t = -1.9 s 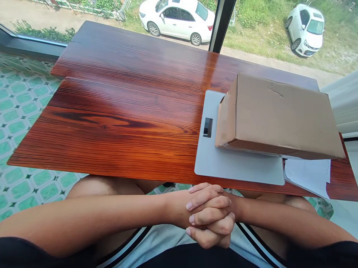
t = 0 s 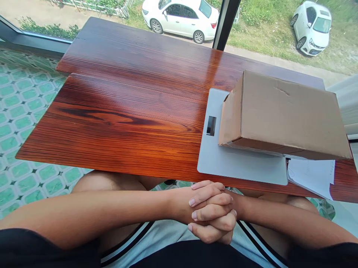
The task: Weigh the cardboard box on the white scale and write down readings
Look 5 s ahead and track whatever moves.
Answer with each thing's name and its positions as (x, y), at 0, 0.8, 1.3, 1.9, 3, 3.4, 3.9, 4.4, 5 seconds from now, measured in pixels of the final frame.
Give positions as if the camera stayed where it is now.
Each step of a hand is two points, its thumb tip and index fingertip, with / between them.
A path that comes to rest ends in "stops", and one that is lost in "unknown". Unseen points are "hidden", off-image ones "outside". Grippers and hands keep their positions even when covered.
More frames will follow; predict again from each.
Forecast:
left hand: (194, 191)/(210, 195) (192, 188)/(193, 202) (192, 190)/(192, 204) (190, 189)/(189, 203) (190, 188)/(194, 205) (194, 182)/(199, 203) (192, 187)/(217, 194) (192, 184)/(210, 198) (200, 190)/(234, 188)
right hand: (221, 191)/(236, 200) (222, 193)/(235, 197) (217, 192)/(235, 199) (214, 191)/(236, 200) (221, 194)/(233, 202) (221, 192)/(232, 200) (222, 195)/(232, 199) (220, 194)/(232, 202) (220, 196)/(228, 198)

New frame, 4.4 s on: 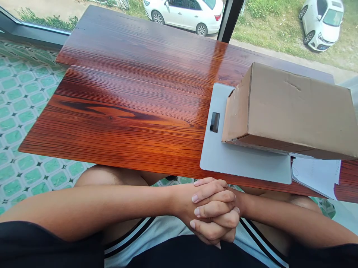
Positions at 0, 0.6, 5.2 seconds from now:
left hand: (194, 180)/(212, 195) (202, 187)/(237, 186) unknown

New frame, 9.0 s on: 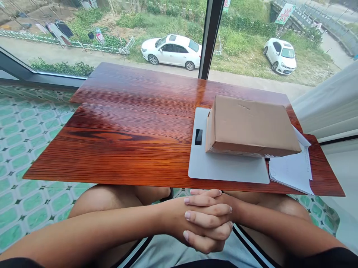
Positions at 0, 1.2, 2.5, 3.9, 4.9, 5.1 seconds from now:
brown cardboard box: (252, 127) (252, 127) (244, 130) (232, 121) (143, 113) (143, 114)
left hand: (199, 186)/(195, 191) (322, 188)/(279, 170) (225, 136)/(204, 111) (208, 125)/(201, 110) (58, 81)/(87, 91) (66, 85)/(90, 94)
right hand: (218, 191)/(233, 202) (198, 195)/(215, 170) (286, 131)/(273, 144) (279, 122)/(264, 137) (170, 139)/(184, 134) (170, 138)/(182, 134)

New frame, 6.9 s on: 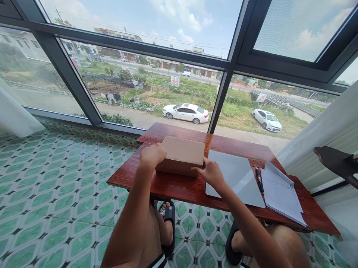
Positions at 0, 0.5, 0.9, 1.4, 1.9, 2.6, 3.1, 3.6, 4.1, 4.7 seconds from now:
black pen: (259, 179) (259, 179) (259, 179) (259, 179) (259, 179) (257, 178) (298, 175) (293, 183) stops
left hand: (161, 150)/(158, 150) (162, 148)/(158, 148) (202, 149)/(201, 141) (244, 188)/(249, 186) (281, 225)/(288, 224) (286, 229)/(285, 229) (282, 229)/(288, 228) (280, 229)/(290, 226) (278, 230)/(288, 225) (277, 229)/(287, 225)
right hand: (192, 168)/(198, 166) (195, 171)/(199, 165) (226, 167)/(224, 168) (274, 170)/(270, 172) (275, 180)/(272, 179) (256, 178)/(256, 175) (293, 172)/(291, 173) (288, 175)/(278, 177) unknown

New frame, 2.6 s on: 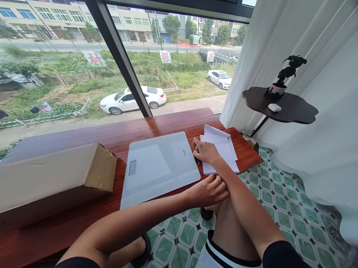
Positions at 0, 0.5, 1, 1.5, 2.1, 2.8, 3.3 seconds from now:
black pen: (196, 150) (227, 130) (227, 139) (226, 139) (226, 139) (228, 139) (227, 141)
left hand: (222, 190)/(222, 190) (221, 191)/(226, 187) (220, 190)/(227, 183) stops
right hand: (195, 150)/(195, 148) (222, 130)/(223, 130) (221, 133)/(215, 138) unknown

